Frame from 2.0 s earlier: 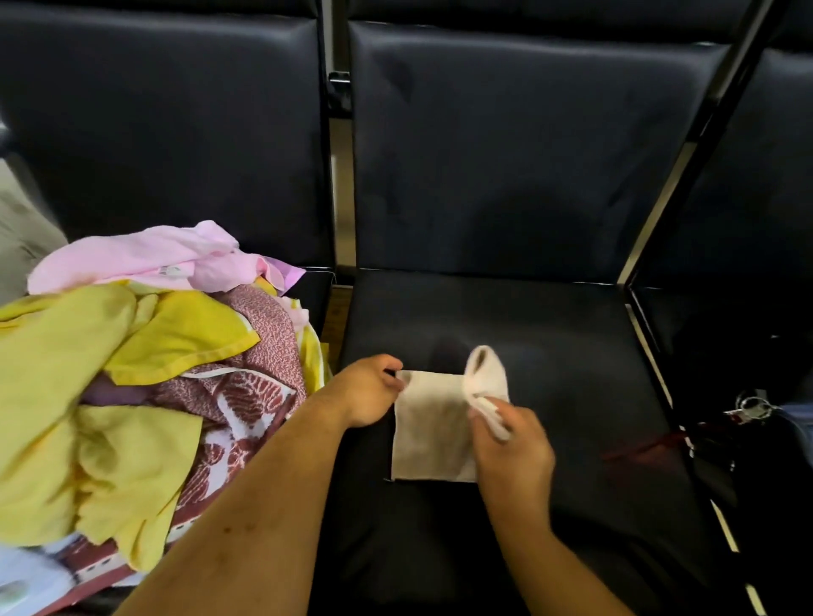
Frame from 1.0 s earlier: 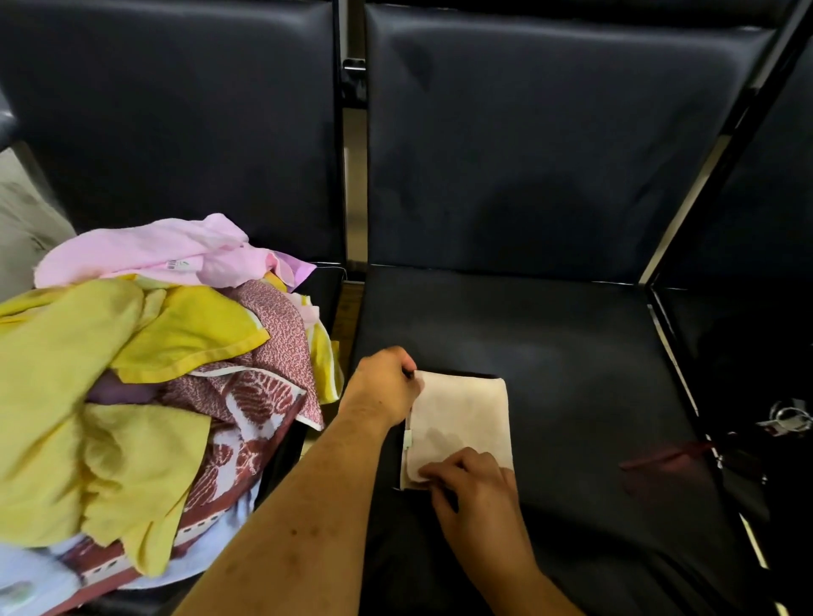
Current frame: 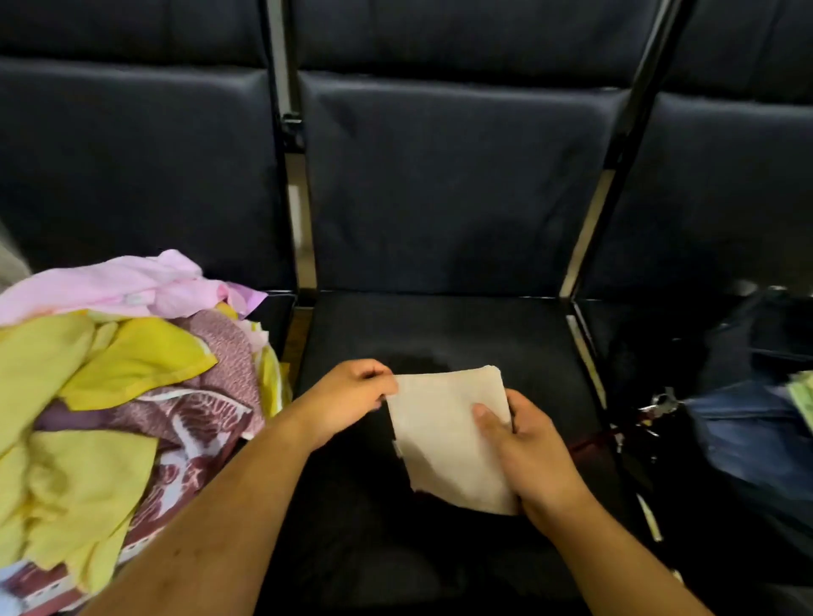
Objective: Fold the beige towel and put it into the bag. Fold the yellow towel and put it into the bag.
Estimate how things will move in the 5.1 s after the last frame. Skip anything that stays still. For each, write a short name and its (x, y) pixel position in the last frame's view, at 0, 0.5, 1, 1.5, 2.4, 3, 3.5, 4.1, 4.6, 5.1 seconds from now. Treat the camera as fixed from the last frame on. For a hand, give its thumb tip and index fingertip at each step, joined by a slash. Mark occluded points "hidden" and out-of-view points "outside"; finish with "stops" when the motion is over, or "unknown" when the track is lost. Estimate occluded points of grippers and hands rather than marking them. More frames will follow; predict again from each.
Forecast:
beige towel: (452, 438) outside outside outside outside outside outside outside hidden hidden
left hand: (398, 383)/(405, 381) (711, 404)/(642, 363) outside outside outside outside outside outside (398, 431)/(398, 407) (121, 445)/(107, 404)
right hand: (480, 404)/(474, 401) outside outside outside outside outside outside outside (503, 416)/(490, 431) (285, 440)/(270, 451)

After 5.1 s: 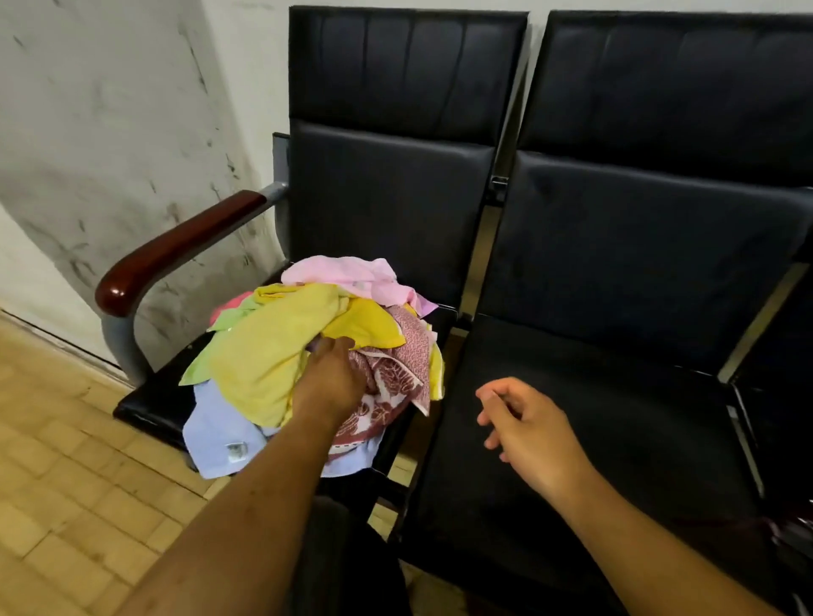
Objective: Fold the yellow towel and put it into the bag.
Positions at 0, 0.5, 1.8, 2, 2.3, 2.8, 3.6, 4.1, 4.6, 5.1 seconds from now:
bright yellow towel with white edges: (365, 325) (372, 312) (696, 349) (742, 439) (731, 515) (712, 539) (720, 332) (611, 545) (578, 475) (580, 462)
left hand: (355, 374)/(349, 346) (351, 311)/(349, 315) (689, 341)/(693, 326) (688, 378)/(681, 394) (643, 439)/(621, 423) (563, 414)/(541, 414) (572, 188)/(545, 259) (489, 439)/(475, 463) (494, 387)/(486, 396) (500, 364)/(504, 365)
right hand: (486, 391)/(474, 394) (438, 355)/(430, 357) outside outside outside outside outside (739, 576)/(726, 533) (683, 442)/(659, 407) (670, 407)/(663, 400)

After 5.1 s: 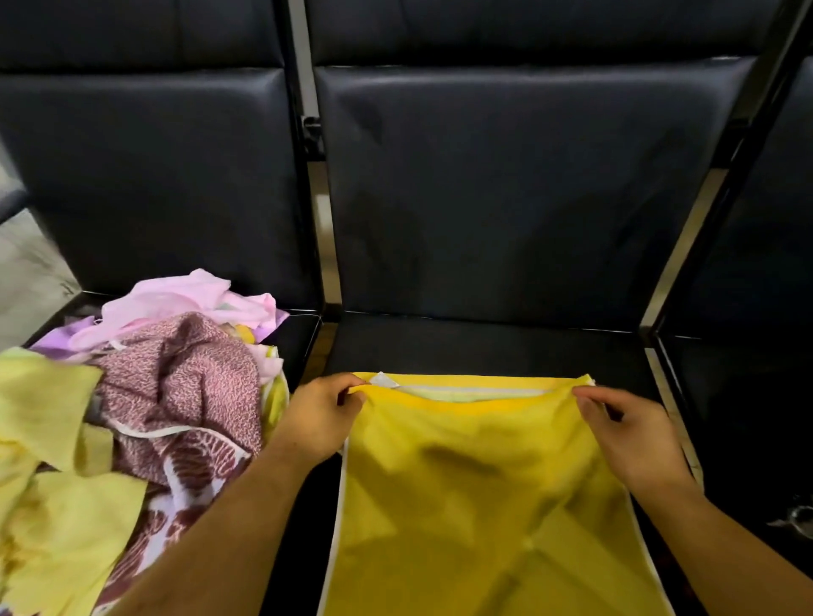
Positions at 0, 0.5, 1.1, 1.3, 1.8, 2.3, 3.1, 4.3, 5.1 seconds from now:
bright yellow towel with white edges: (483, 502) (481, 493) (482, 502) (476, 502) (481, 424) outside (488, 599) outside (457, 559)
left hand: (361, 391)/(370, 389) (358, 387)/(347, 371) (359, 375)/(356, 369) (357, 359)/(359, 348) (250, 268)/(246, 245) outside/(15, 293) (12, 427)/(85, 365) outside (331, 455)/(330, 445)
right hand: (581, 401)/(574, 390) (567, 403)/(568, 395) (579, 407)/(590, 399) (587, 391)/(598, 408) (763, 282)/(740, 293) outside outside outside (592, 502)/(603, 497)

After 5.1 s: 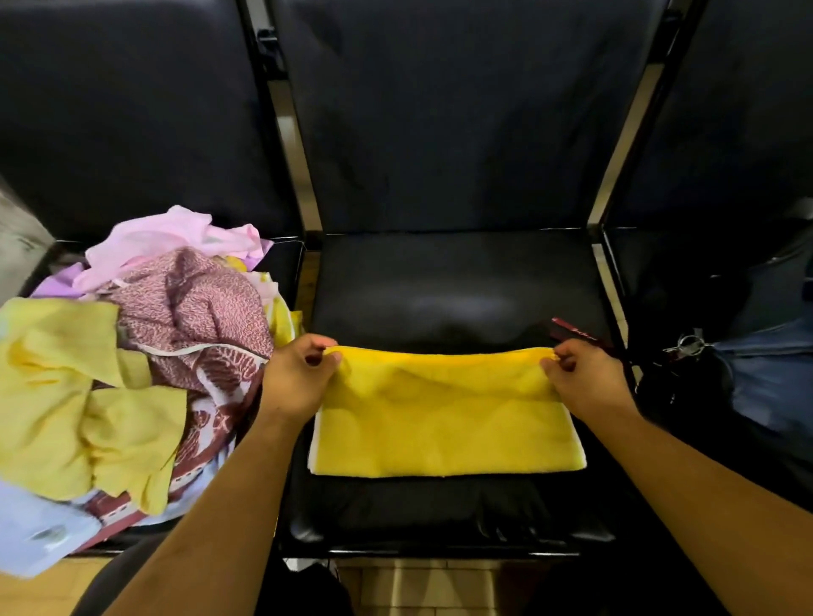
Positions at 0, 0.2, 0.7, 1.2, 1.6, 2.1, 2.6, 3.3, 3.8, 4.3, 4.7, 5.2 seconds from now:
bright yellow towel with white edges: (445, 413) (448, 414) (440, 414) (412, 422) (372, 409) (377, 412) (460, 407) outside outside outside outside outside
left hand: (336, 352)/(334, 345) (348, 371)/(339, 350) (468, 495)/(456, 451) (351, 397)/(357, 387) (330, 408)/(323, 391) (332, 418)/(313, 382) (403, 360)/(416, 368) outside outside outside outside outside
right hand: (544, 361)/(553, 358) (554, 380)/(569, 365) (540, 441)/(561, 461) (479, 400)/(481, 397) (341, 473)/(339, 412) (388, 397)/(418, 413) (499, 395)/(485, 381) outside outside outside outside outside

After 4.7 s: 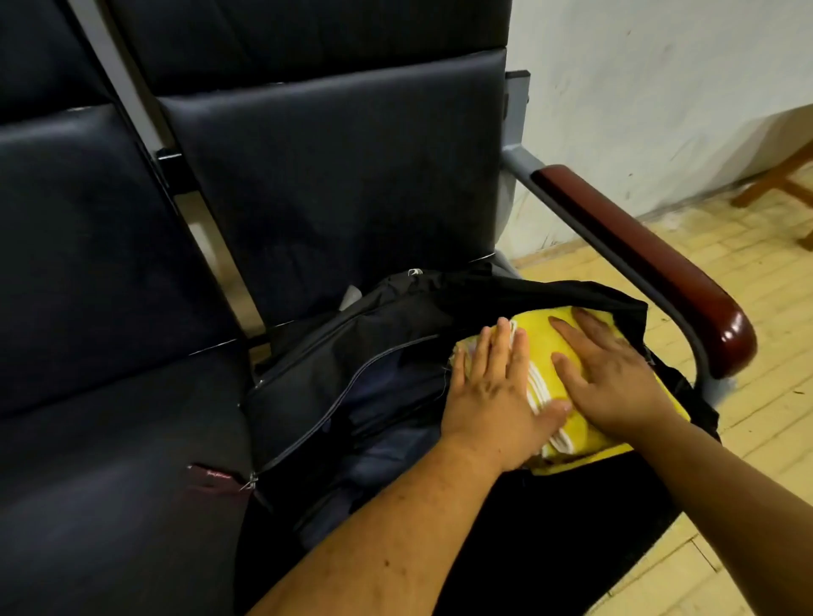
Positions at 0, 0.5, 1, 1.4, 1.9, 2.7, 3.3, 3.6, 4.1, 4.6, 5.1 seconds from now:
bright yellow towel with white edges: (578, 385) (570, 384) (613, 398) (484, 401) stops
left hand: (566, 399)/(519, 327) (562, 446)/(537, 339) (479, 384)/(462, 327) (122, 548)/(144, 498) outside outside unknown
right hand: (557, 354)/(556, 318) (548, 350)/(561, 321) (488, 333)/(495, 332) (152, 495)/(151, 531) outside outside unknown

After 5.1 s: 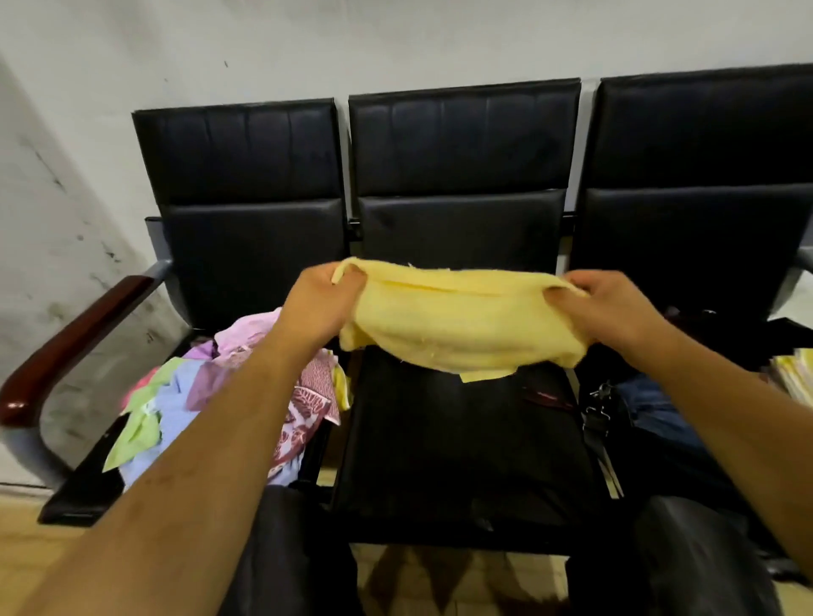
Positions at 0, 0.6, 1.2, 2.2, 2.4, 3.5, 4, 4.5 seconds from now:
pale yellow towel: (460, 318) (461, 456) (455, 452) (457, 449) (456, 449) (461, 437) (468, 435) (461, 435)
left hand: (359, 267)/(370, 278) (383, 415)/(380, 406) (387, 367)/(379, 372) (391, 394)/(390, 365) (391, 394)/(389, 366) (388, 359)/(389, 362) (386, 356)/(378, 348) (387, 364)/(388, 359)
right hand: (550, 287)/(545, 298) (526, 401)/(529, 404) (484, 391)/(502, 382) (493, 375)/(490, 372) (496, 373)/(493, 369) (504, 348)/(508, 348) (500, 345)/(514, 342) (510, 362)/(523, 365)

